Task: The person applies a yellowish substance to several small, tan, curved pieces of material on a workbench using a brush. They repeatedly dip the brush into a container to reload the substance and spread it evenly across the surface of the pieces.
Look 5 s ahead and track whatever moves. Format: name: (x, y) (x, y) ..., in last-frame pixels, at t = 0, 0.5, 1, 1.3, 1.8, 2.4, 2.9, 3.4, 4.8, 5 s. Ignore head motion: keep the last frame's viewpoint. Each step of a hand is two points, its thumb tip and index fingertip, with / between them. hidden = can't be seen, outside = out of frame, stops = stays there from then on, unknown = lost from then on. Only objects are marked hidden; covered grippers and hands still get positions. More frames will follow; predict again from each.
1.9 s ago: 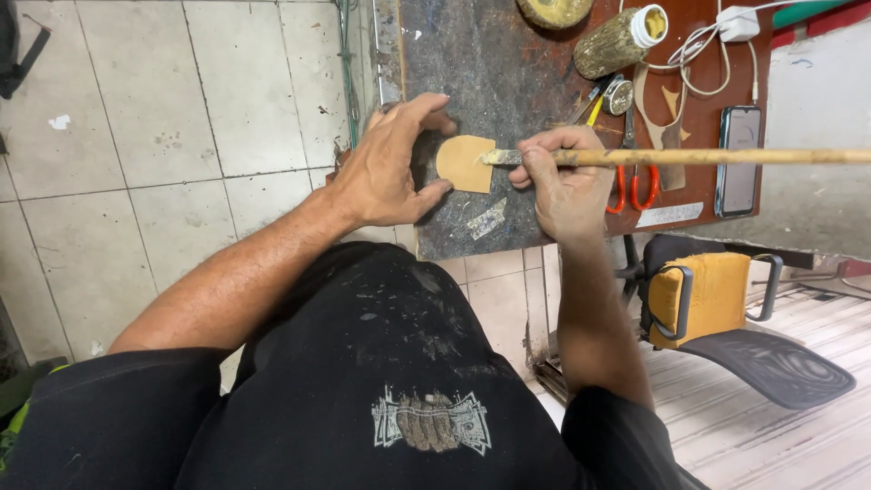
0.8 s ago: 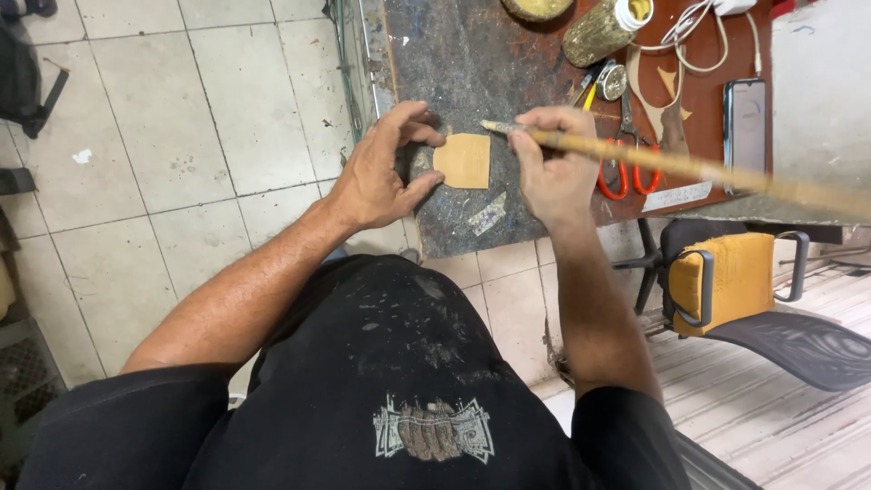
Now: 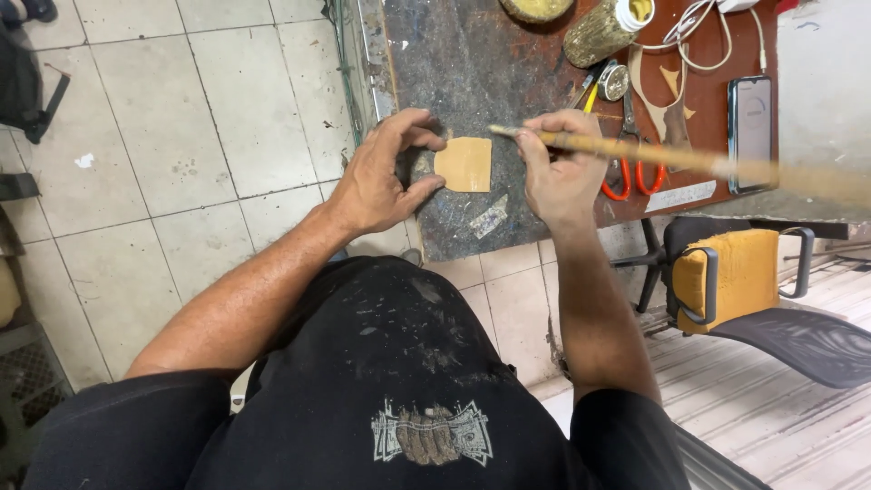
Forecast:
long wooden-handled brush: (680, 159) (666, 235) (769, 194) (826, 245) (769, 254) (749, 109) (760, 180) (662, 200) (634, 198) (644, 204)
glue jar with white neck: (608, 30) (608, 30) (608, 30) (631, 20) (539, 73) (506, 40) (506, 34) (497, 40) stops
left hand: (443, 176)/(429, 112) (444, 177)/(418, 98) (550, 102)/(547, 26) (614, 64)/outside (524, 102)/(557, 30) (500, 80)/outside (503, 90)/outside (406, 99)/(391, 26) (413, 147)/(404, 95) (414, 144)/(405, 95)
right hand: (520, 128)/(539, 130) (503, 156)/(514, 165) (646, 175)/(632, 165) (699, 191)/(694, 179) (619, 117)/(625, 110) (670, 68)/(690, 68) (790, 155)/(721, 153) (521, 152)/(532, 157) (485, 181)/(492, 181) (500, 194)/(512, 190)

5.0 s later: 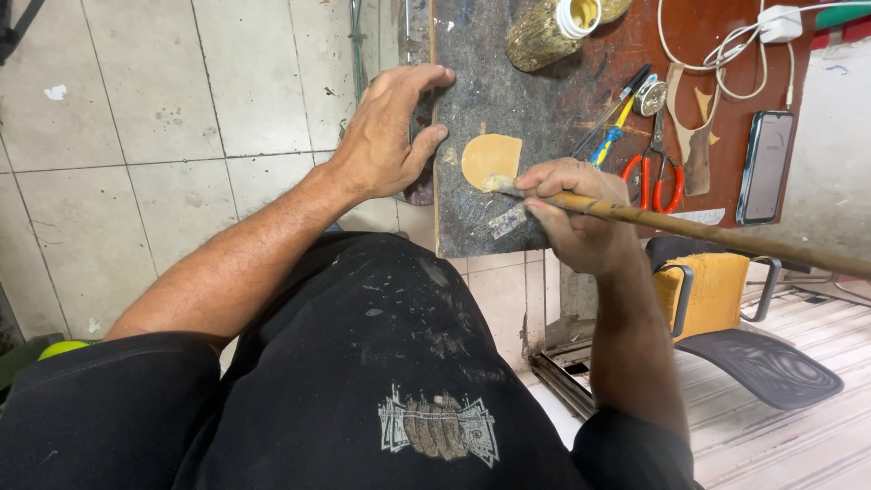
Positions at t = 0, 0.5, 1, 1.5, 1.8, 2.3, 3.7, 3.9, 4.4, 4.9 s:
long wooden-handled brush: (678, 226) (688, 240) (699, 216) (668, 219) (691, 195) (688, 229) (658, 291) (648, 311) (650, 263) (671, 284)
left hand: (443, 129)/(444, 75) (464, 166)/(450, 76) (457, 166)/(446, 79) (432, 138)/(419, 69) (448, 170)/(452, 111) (468, 179)/(477, 109) (465, 190)/(492, 119) (471, 193)/(501, 118) (453, 201)/(480, 119) (481, 199)/(521, 124)
right hand: (528, 194)/(543, 192) (557, 215)/(568, 217) (561, 145)/(575, 152) (510, 182)/(516, 186) (541, 150)/(559, 158) (558, 197)/(586, 201) (530, 195)/(539, 214) (528, 223)/(538, 239) (530, 160)/(538, 172) (534, 220)/(551, 229)

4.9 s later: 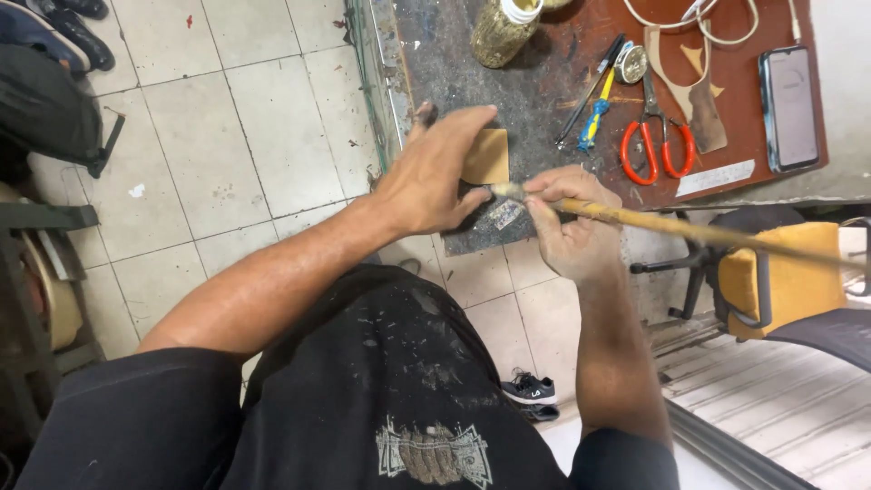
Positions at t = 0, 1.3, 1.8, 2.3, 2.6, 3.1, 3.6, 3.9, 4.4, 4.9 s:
long wooden-handled brush: (680, 229) (578, 299) (587, 284) (598, 264) (626, 290) (678, 322) (755, 123) outside outside (686, 22)
tan rounded heel piece: (487, 157) outside outside outside hidden hidden hidden hidden hidden hidden
tan rounded heel piece: hidden outside outside outside outside (491, 175) (487, 175) (487, 178) (478, 176) (478, 176)
left hand: (478, 189)/(494, 108) outside outside outside outside (494, 216)/(511, 123) (492, 222)/(498, 120) (479, 236)/(501, 129) (507, 74)/outside (500, 74)/outside
right hand: (526, 195)/(545, 199) (394, 249)/(397, 259) unknown

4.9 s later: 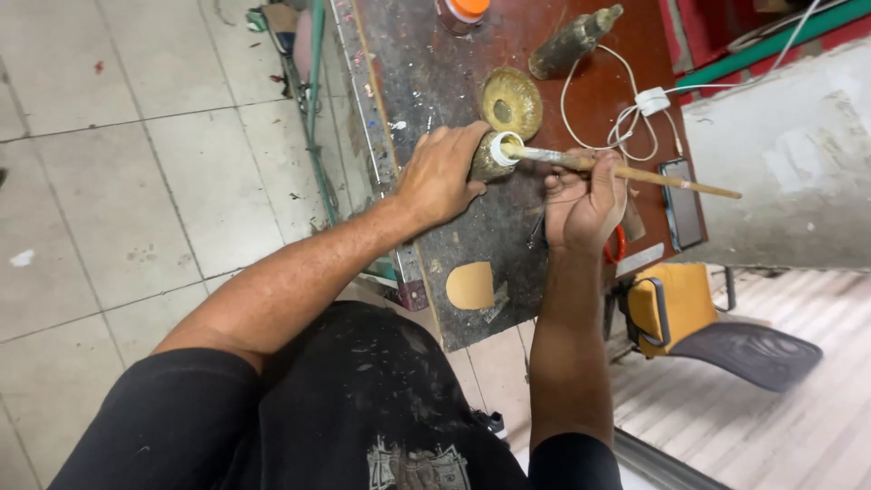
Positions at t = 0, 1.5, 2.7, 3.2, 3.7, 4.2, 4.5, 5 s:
long wooden-handled brush: (622, 171) (640, 325) (639, 320) (629, 323) (614, 311) (628, 299) (625, 316) (630, 275)
glue jar with white neck: (494, 155) (494, 181) stops
left hand: (479, 193)/(488, 129) (454, 304)/(451, 260) (454, 303)/(449, 259) (454, 302)/(449, 259) (451, 309)/(442, 256) (453, 305)/(449, 258) stops
right hand: (614, 160)/(600, 163) (512, 292)/(526, 298) (520, 288)/(532, 297) (512, 292)/(529, 298) (489, 296)/(505, 295) (508, 284)/(525, 286) (519, 313)/(538, 310) (528, 258)/(547, 256)

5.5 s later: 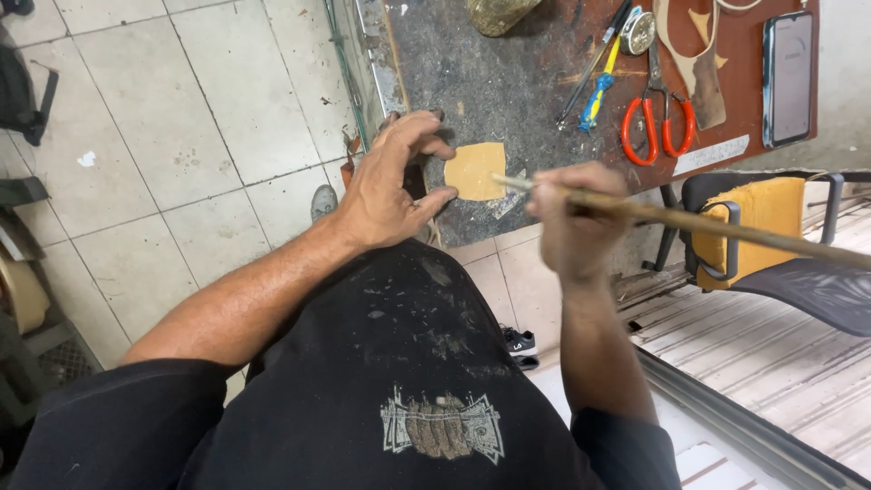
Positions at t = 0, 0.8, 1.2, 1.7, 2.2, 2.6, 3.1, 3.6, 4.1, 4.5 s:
long wooden-handled brush: (683, 220) (656, 197) (656, 179) (676, 206) (676, 175) (685, 131) (660, 207) (657, 175) (679, 204) (684, 184)
left hand: (455, 189)/(441, 126) (451, 197)/(432, 121) (437, 194)/(433, 129) (452, 192)/(439, 129) (457, 193)/(444, 129) (453, 193)/(441, 132) (451, 191)/(433, 126) (440, 195)/(430, 123) (464, 192)/(443, 127) (466, 194)/(445, 128)
right hand: (534, 186)/(556, 187) (486, 163)/(503, 164) (495, 194)/(509, 186) (524, 168)/(542, 171) (537, 180)/(565, 171) (547, 126)/(578, 124) (500, 156)/(524, 159) (492, 190)/(510, 186) (529, 172)/(549, 175) (544, 174)/(572, 172)

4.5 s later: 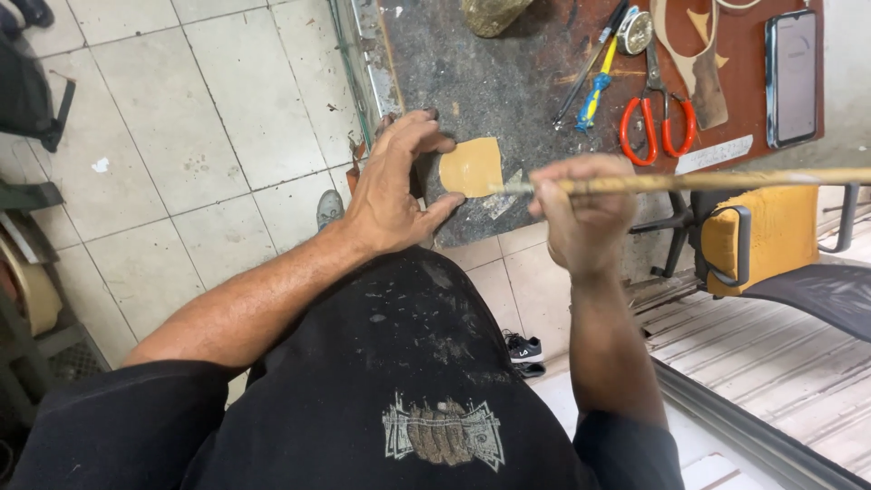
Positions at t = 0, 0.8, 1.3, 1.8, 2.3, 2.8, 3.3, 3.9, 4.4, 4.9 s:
long wooden-handled brush: (683, 181) (652, 195) (698, 197) (694, 181) (706, 188) (668, 214) (674, 236) (629, 192) (553, 109) (544, 80)
tan rounded heel piece: (471, 167) (469, 164) (475, 167) (490, 190) outside outside outside stops
left hand: (463, 192)/(441, 125) (448, 199)/(433, 123) (471, 199)/(455, 110) (466, 202)/(483, 140) outside outside outside outside (397, 29)/outside (340, 101)/(337, 45)
right hand: (542, 172)/(569, 170) (489, 194)/(505, 192) (540, 208)/(564, 201) (603, 211)/(622, 192) (615, 203)/(628, 188) (626, 198)/(627, 188) (615, 195)/(610, 188) (589, 182)/(633, 157) (513, 131)/(577, 110) (507, 129)/(541, 110)

